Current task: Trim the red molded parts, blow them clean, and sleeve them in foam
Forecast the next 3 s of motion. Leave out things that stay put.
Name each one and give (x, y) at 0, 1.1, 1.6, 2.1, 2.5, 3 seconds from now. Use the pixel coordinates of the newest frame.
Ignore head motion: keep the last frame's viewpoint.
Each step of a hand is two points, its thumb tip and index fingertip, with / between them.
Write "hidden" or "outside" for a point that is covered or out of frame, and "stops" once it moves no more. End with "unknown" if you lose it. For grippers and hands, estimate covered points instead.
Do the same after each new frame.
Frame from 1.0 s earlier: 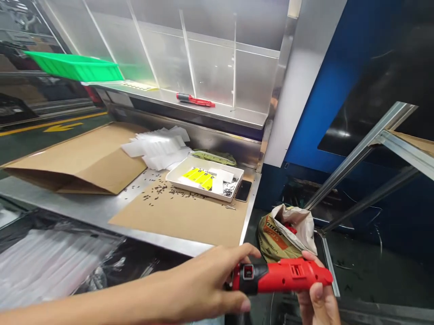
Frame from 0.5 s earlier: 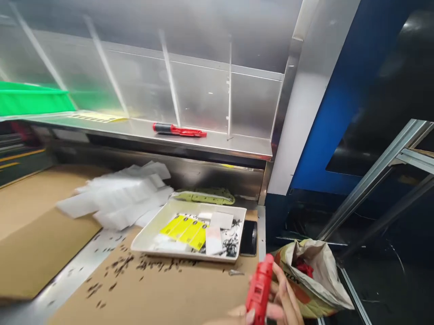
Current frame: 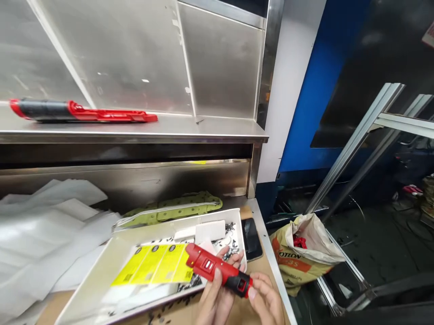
red and black molded part: (218, 270) outside outside (155, 322) outside (175, 309)
left hand: (218, 265)/(220, 245) outside/(196, 309) outside/(186, 316) (150, 320)/(157, 303) outside/(172, 310) outside/(174, 301)

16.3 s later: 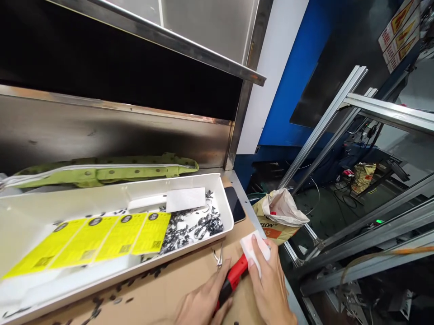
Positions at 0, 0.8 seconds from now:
white sponge with pink stain: (254, 250) (235, 273)
left hand: (219, 294)/(228, 258) (220, 296)/(215, 259)
right hand: (252, 261)/(252, 237) (239, 266)/(241, 245)

